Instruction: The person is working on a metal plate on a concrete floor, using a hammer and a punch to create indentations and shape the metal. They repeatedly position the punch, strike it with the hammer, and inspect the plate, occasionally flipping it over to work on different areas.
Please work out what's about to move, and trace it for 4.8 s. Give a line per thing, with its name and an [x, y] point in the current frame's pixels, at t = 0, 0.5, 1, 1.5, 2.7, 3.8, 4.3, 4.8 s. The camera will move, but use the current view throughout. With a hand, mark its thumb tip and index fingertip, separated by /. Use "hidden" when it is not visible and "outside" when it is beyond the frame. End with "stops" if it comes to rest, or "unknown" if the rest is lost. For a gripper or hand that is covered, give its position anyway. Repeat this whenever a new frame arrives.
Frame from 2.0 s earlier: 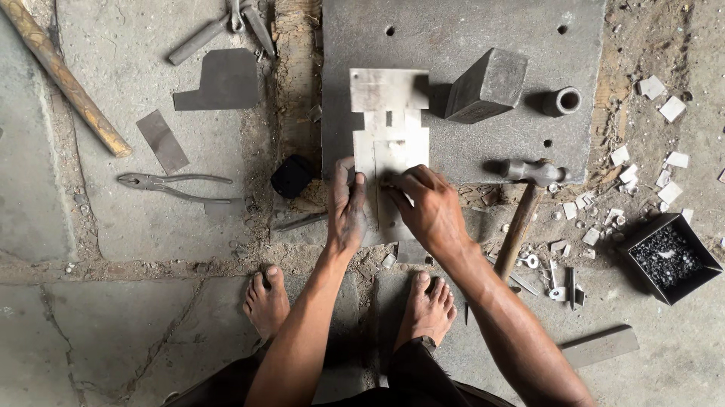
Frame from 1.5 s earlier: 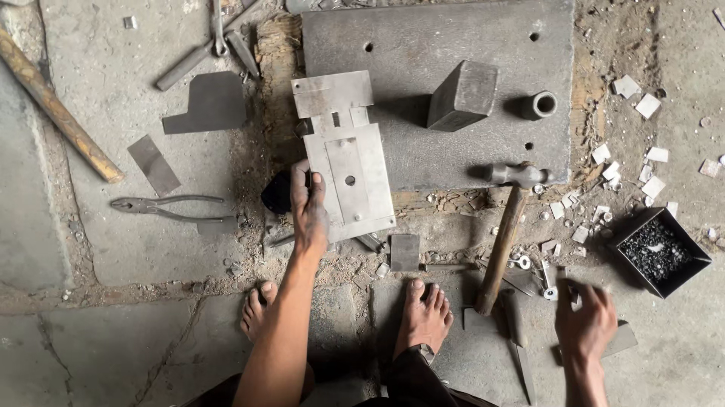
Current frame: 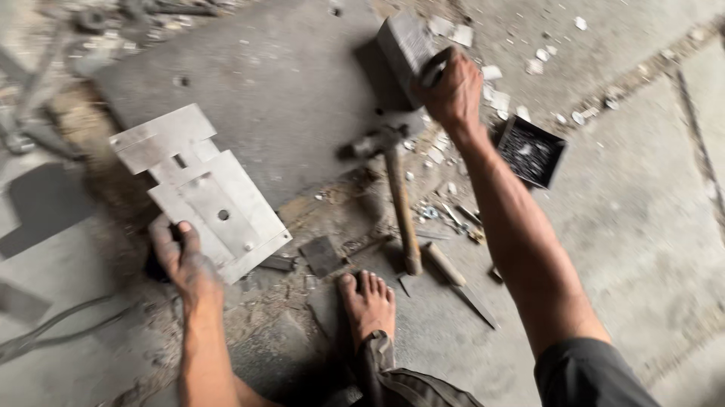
notched steel plate: [202, 192] [240, 166] [255, 158] [266, 162] [275, 180] [310, 227] [293, 258] [288, 203]
dark blue lock cover: [156, 262] [156, 262] [156, 262] [158, 249] [263, 144] [304, 190] hidden hidden
short steel pipe: [434, 71] [446, 53] [459, 33] [473, 11] stops
left hand: [184, 220]/[179, 208] [222, 194]/[217, 181] [162, 279]/[137, 247] [196, 250]/[147, 225] [282, 170]/[254, 120] [287, 253]/[268, 226] [259, 253]/[272, 223] [284, 251]/[231, 202]
right hand: [418, 76]/[432, 68] [495, 207]/[499, 203] [367, 228]/[368, 218] [330, 215]/[329, 212] [339, 228]/[340, 230] [317, 184]/[322, 159] [343, 290]/[331, 297] [347, 274]/[342, 221]

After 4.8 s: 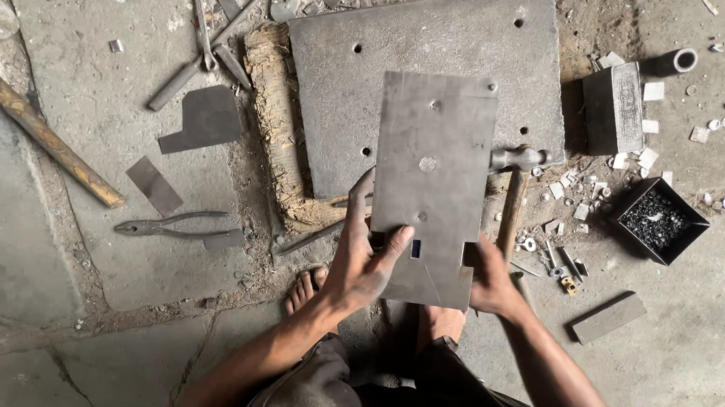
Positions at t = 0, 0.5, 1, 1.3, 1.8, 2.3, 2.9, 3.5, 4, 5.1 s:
notched steel plate: [434, 190] [436, 187] [434, 182] [436, 182] [434, 180] [435, 180] [433, 181] [429, 203] [431, 213] [388, 202]
dark blue lock cover: hidden hidden hidden hidden hidden hidden hidden hidden [454, 207] [378, 162]
left hand: [409, 232]/[376, 171] [407, 234]/[374, 171] [406, 230]/[374, 168] [406, 233]/[372, 169] [405, 232]/[371, 170] [407, 233]/[373, 172] [406, 232]/[373, 171] [408, 236]/[380, 171] [362, 208]/[377, 195] [356, 213]/[361, 214]
right hand: [438, 274]/[451, 223] [439, 279]/[458, 226] [438, 272]/[450, 226] [438, 272]/[452, 226] [436, 269]/[448, 224] [438, 270]/[449, 225] [437, 267]/[450, 224] [434, 260]/[431, 267] [464, 217]/[484, 213] [423, 231]/[426, 211]

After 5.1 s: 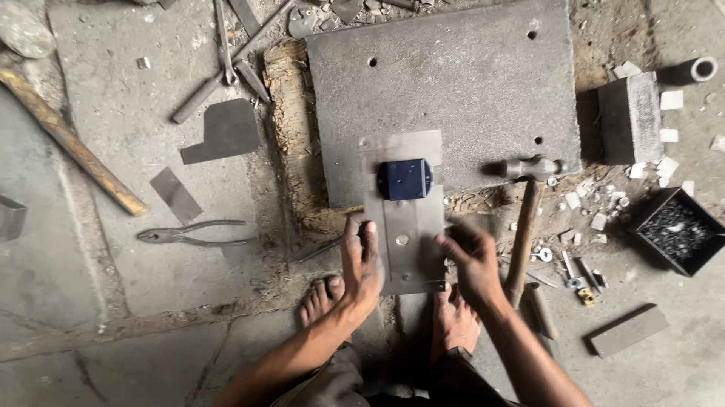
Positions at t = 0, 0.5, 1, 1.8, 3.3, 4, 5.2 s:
notched steel plate: [403, 213] [395, 209] [395, 201] stops
left hand: [371, 223]/[376, 224] [370, 217]/[368, 216] [372, 212]/[363, 212] [384, 198]/[368, 143] [381, 198]/[366, 144] [368, 109]/[360, 82] [375, 135]/[369, 94]
right hand: [437, 241]/[440, 221] [431, 243]/[428, 234] [426, 235]/[424, 223] [422, 188]/[428, 147] [423, 192]/[425, 152] [400, 15]/[402, 4] outside

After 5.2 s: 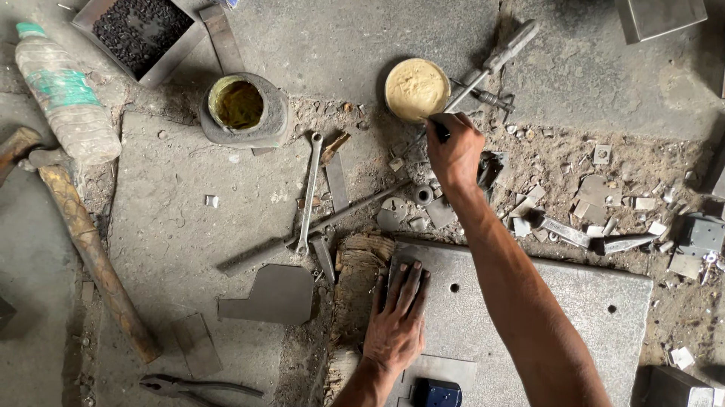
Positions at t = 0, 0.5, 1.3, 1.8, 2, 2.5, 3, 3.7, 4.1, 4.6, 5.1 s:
dark blue lock cover: [439, 395] [439, 395] [439, 395] [439, 395] [439, 395] [437, 389] [437, 389] [433, 384] [431, 379] [425, 369] [441, 372]
thin metal scriber: [428, 121] [461, 145] [503, 198] [488, 386] [463, 367] [456, 358] [453, 355] [429, 364] [419, 352] [451, 366] [487, 381]
left hand: [417, 307]/[425, 274] [411, 300]/[423, 265] [419, 296]/[422, 263] [407, 355]/[418, 331] [411, 404]/[428, 387] [424, 399]/[434, 371] [427, 402]/[436, 371] [426, 404]/[430, 375] [422, 404]/[428, 376] [423, 402]/[429, 374] [422, 377]/[436, 368]
right hand: [432, 120]/[433, 115] [459, 139]/[461, 129] [517, 212]/[515, 210] [500, 391]/[499, 385] [473, 371]/[473, 367] [463, 362]/[466, 362] [461, 360]/[465, 360] [441, 369]/[443, 364] [426, 354]/[428, 347] [422, 358]/[420, 353] [496, 389]/[500, 385]

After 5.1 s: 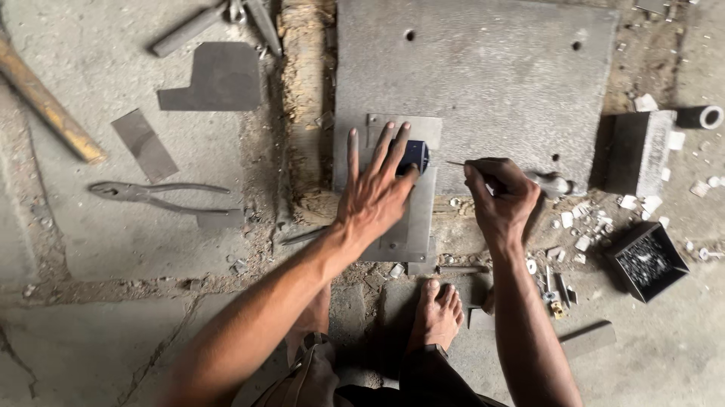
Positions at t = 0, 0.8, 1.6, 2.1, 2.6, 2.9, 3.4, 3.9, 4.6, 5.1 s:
notched steel plate: [406, 190] [406, 190] [406, 190] [406, 190] [406, 190] [407, 172] [425, 133] stops
dark blue lock cover: [411, 157] [249, 147] stops
thin metal scriber: [459, 164] [438, 43] hidden hidden hidden hidden hidden hidden hidden hidden
small steel punch: [562, 289] [562, 289] [562, 289] [562, 289] [562, 289] [562, 289] [562, 289] [562, 289] [492, 258] [440, 235]
left hand: [396, 184]/[409, 171] [351, 125]/[337, 86] [360, 149]/[349, 111] unknown
right hand: [468, 167]/[472, 165] [450, 49]/[455, 41] outside [427, 259]/[430, 241] [403, 245]/[406, 229] [419, 234]/[416, 230] [441, 215]/[439, 209] [457, 300]/[461, 290] [544, 280]/[553, 271] [453, 242]/[457, 233]

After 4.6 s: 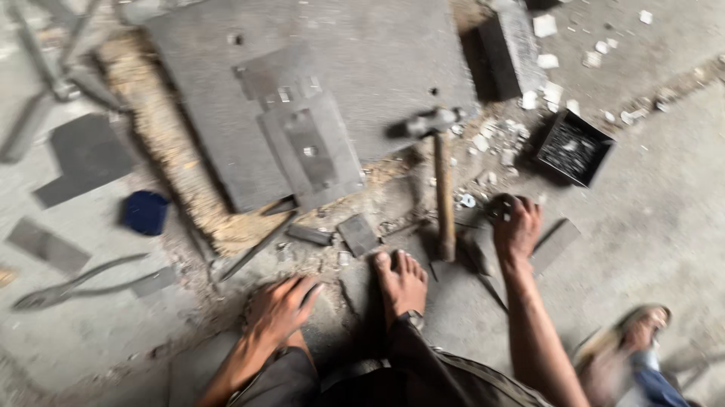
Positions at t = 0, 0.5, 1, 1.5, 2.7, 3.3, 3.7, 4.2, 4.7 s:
ball-peen hammer with wooden handle: [443, 177] [443, 177] [443, 177] [443, 177] [452, 175] [410, 120] [438, 134] [471, 146] [546, 125]
small steel punch: [428, 211] [371, 214] [340, 226] hidden [257, 99] [292, 100] [279, 77] [297, 80] [317, 81]
left hand: [318, 287]/[315, 277] [365, 216]/[366, 203] [345, 216]/[352, 207] [370, 236]/[373, 226] [262, 98]/[265, 93] [286, 102]/[284, 91] [286, 77]/[286, 75] [306, 79]/[308, 77] [318, 85]/[318, 83]
right hand: [504, 207]/[508, 196] [385, 214]/[386, 204] [397, 228]/[397, 219] [391, 246]/[392, 235] [444, 221]/[447, 191] [415, 158]/[416, 159] [439, 187]/[447, 158] [467, 200]/[478, 167] [504, 192]/[509, 172]

